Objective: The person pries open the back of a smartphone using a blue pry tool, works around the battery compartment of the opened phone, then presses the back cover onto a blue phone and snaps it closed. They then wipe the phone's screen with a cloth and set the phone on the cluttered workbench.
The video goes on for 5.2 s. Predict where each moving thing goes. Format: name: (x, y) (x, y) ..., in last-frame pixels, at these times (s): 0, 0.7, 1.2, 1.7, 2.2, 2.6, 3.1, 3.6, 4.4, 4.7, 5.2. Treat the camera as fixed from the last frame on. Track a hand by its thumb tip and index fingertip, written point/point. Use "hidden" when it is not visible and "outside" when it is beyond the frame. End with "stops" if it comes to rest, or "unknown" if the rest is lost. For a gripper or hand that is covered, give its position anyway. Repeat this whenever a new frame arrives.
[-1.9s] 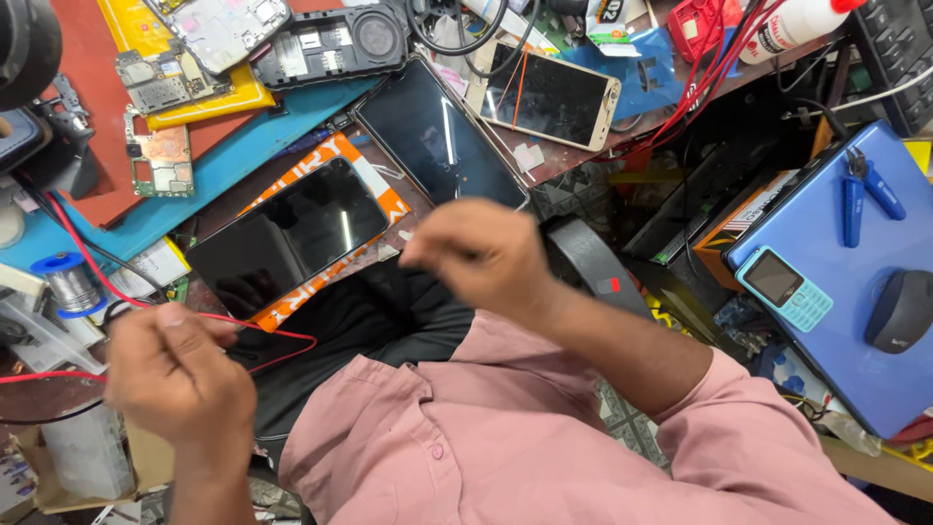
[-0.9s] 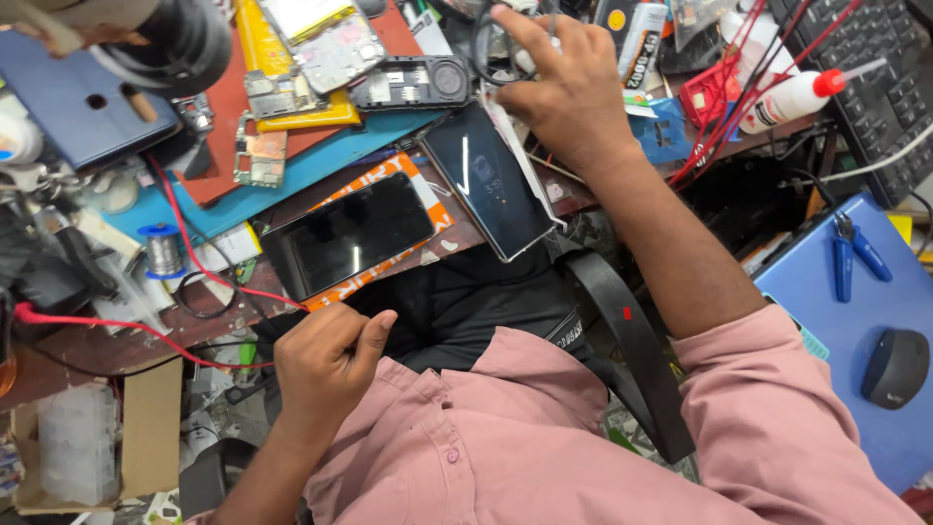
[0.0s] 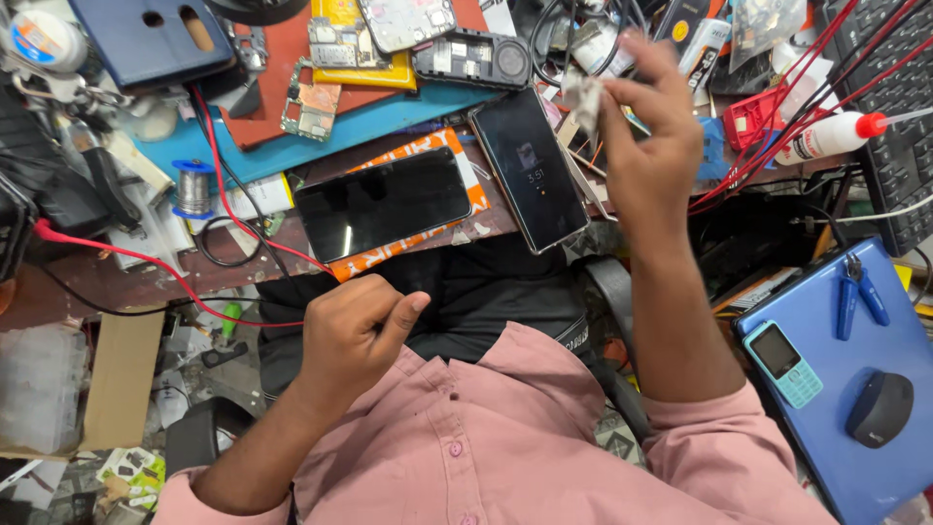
small white cloth: (583, 99) (471, 272) (467, 286) (447, 283) (447, 291) (444, 292) (443, 296) (451, 302) (438, 304) stops
left hand: (427, 297)/(384, 323) (443, 305)/(436, 294) (449, 292)/(451, 279) (426, 265)/(448, 274) (420, 279)/(436, 267) (427, 291)/(441, 279) (424, 292)/(435, 290) (450, 320)/(434, 272) (440, 320)/(434, 288) (427, 308)/(432, 298) (427, 310)/(432, 302)
right hand: (592, 104)/(592, 81) (480, 253)/(463, 259) (471, 284)/(470, 274) (444, 296)/(436, 275) (460, 289)/(457, 263) (450, 301)/(438, 284) (460, 293)/(453, 277) (464, 292)/(458, 300) (457, 302)/(452, 295) (449, 306)/(446, 296) (447, 311)/(438, 293)

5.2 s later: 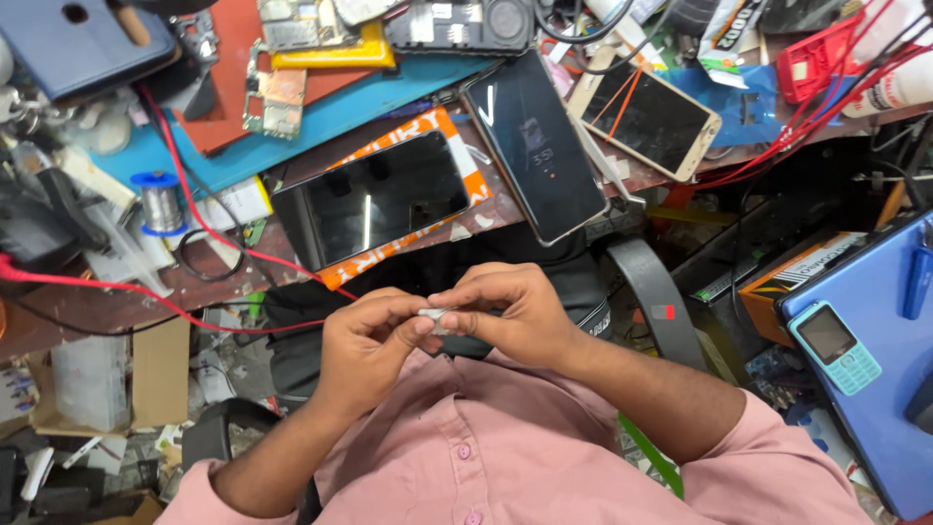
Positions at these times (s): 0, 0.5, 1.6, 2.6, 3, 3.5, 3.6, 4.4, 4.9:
small white cloth: (434, 318) (563, 168) (507, 225) (457, 267) (461, 293) (446, 278) (440, 280) (461, 287) (497, 303)
left hand: (427, 320)/(433, 309) (459, 366)/(470, 346) (473, 285)/(452, 254) (440, 295)/(431, 307) (475, 317)/(440, 279) (422, 278)/(427, 264) (422, 279)/(425, 270) (424, 262)/(411, 254) (490, 291)/(497, 279)
right hand: (448, 321)/(438, 302) (564, 188)/(569, 174) (526, 252)/(517, 236) (504, 298)/(498, 267) (495, 297)/(506, 279) (495, 276)/(497, 262) (488, 298)/(481, 278) (491, 303)/(477, 303) (504, 311)/(496, 294)

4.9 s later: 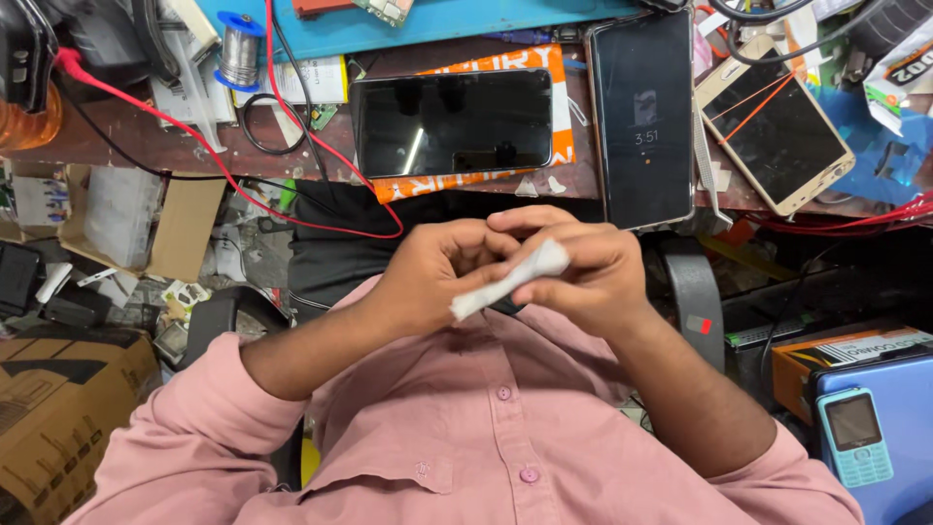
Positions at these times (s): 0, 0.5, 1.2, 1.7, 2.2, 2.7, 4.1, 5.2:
small white cloth: (513, 279) (528, 231) (511, 309) (499, 259) (505, 231) (516, 246) (462, 240) (466, 246)
white squeeze bottle with red cap: hidden hidden hidden hidden hidden hidden outside (646, 315)
left hand: (510, 264)/(521, 254) (495, 248)/(500, 240) (511, 291)/(510, 274) (496, 243)/(479, 214) (502, 251)/(503, 225) (514, 274)/(521, 227) (463, 264)/(470, 208) (460, 258)/(475, 228)
right hand: (518, 289)/(516, 269) (537, 246)/(528, 235) (531, 292)/(525, 267) (518, 266)/(517, 252) (519, 267)/(529, 214) (519, 245)/(535, 251) outside (530, 335)/(587, 305)

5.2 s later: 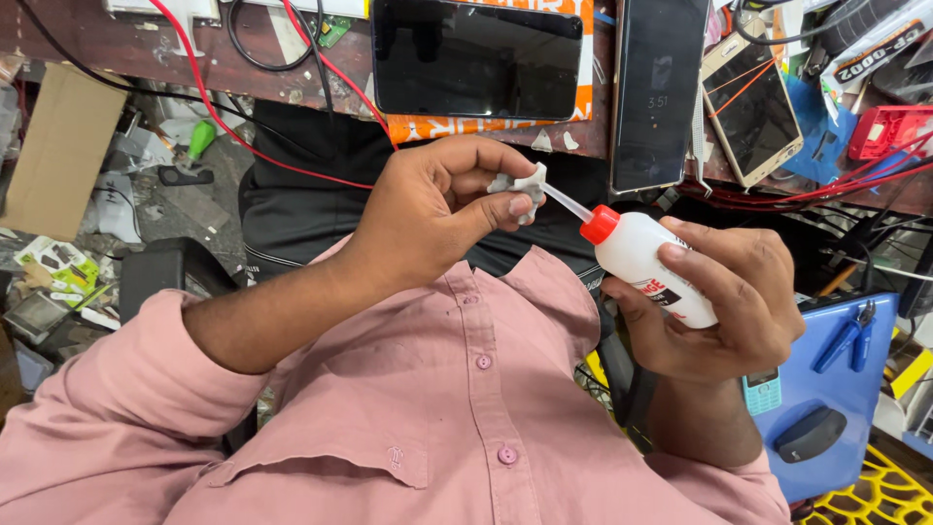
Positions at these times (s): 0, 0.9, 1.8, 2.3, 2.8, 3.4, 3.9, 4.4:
small white cloth: (522, 190) (519, 196) (494, 206) (520, 221) (573, 230) (557, 93) (548, 82) (549, 81)
white squeeze bottle with red cap: (656, 267) (653, 275) hidden hidden hidden hidden hidden outside
black-screen smartphone with blue edges: (477, 60) (477, 60) (477, 60) (477, 60) (477, 60) (454, 66) (445, 57) (445, 59)
left hand: (517, 201)/(530, 172) (518, 206)/(526, 175) (486, 223)/(490, 190) (508, 231)/(522, 200) (554, 234)/(559, 219) (495, 137)/(493, 7) (486, 123)/outside (484, 127)/outside

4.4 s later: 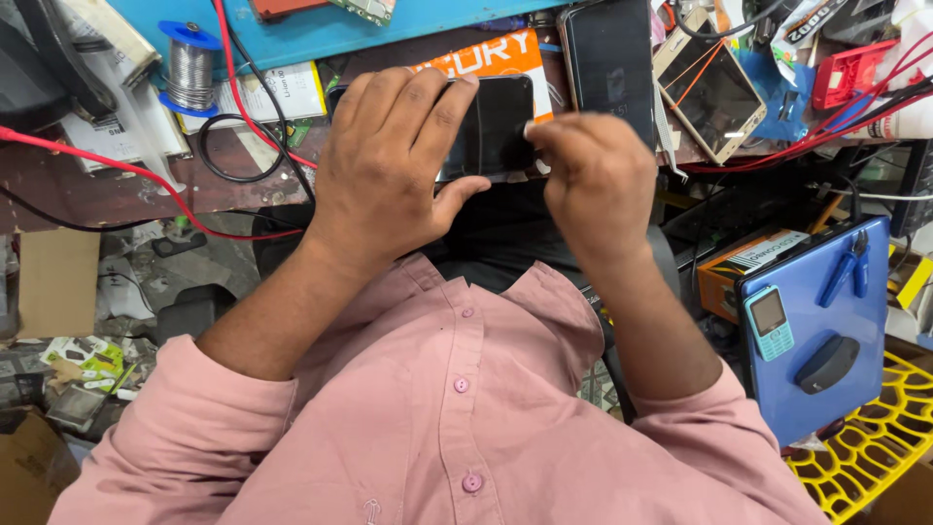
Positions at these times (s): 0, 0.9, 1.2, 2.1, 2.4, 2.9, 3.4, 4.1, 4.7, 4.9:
small white cloth: (531, 131) (528, 77) (528, 102) (552, 83) (520, 79) (498, 88) (500, 85) (408, 78) (337, 77) (362, 80)
left hand: (482, 190)/(471, 82) (482, 190)/(460, 103) (480, 191)/(460, 105) (484, 187)/(468, 129) (481, 179)/(470, 135) (483, 179)/(471, 138) (480, 181)/(470, 137) (481, 187)/(475, 150) (480, 192)/(472, 161) (478, 193)/(469, 155)
right hand: (557, 130)/(536, 118) (556, 102)/(533, 85) (559, 115)/(534, 91) (569, 91)/(561, 78) (544, 83)/(527, 77) (519, 86)/(500, 78) (506, 88)/(508, 80) (441, 89)/(425, 77) (388, 80)/(360, 77) (403, 102)/(370, 96)

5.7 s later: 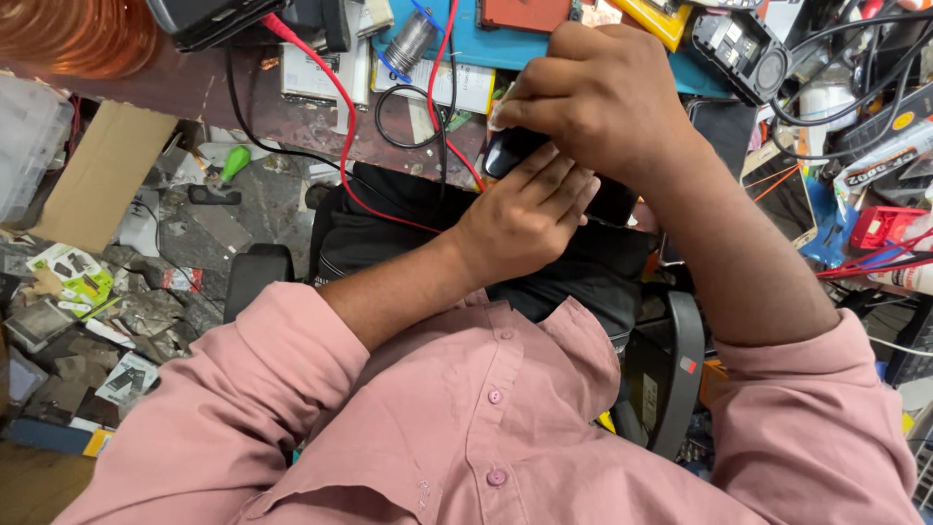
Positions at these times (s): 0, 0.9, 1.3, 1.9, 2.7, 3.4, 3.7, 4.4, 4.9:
small white cloth: (497, 120) (623, 152) (677, 167) (646, 210) (584, 213) (559, 227) (572, 220) (565, 275) (617, 305)
black-screen smartphone with blue edges: (557, 163) (569, 169) (575, 172) (584, 191) (592, 174) (585, 179) (582, 182) (583, 183) (621, 189)
left hand: (569, 223)/(583, 185) (572, 225)/(580, 189) (596, 221)/(600, 183) (591, 206)/(605, 145) (589, 166)/(602, 123) (580, 161)/(581, 130) (581, 157)/(587, 121) (590, 157)/(590, 120) (644, 311)/(659, 290)
right hand: (520, 153)/(496, 140) (512, 155)/(489, 148) (683, 173)/(697, 162) (644, 225)/(657, 216) (609, 219)/(600, 209) (571, 241)/(566, 231) (567, 240)/(563, 232) (567, 279)/(563, 271) (619, 289)/(607, 280)

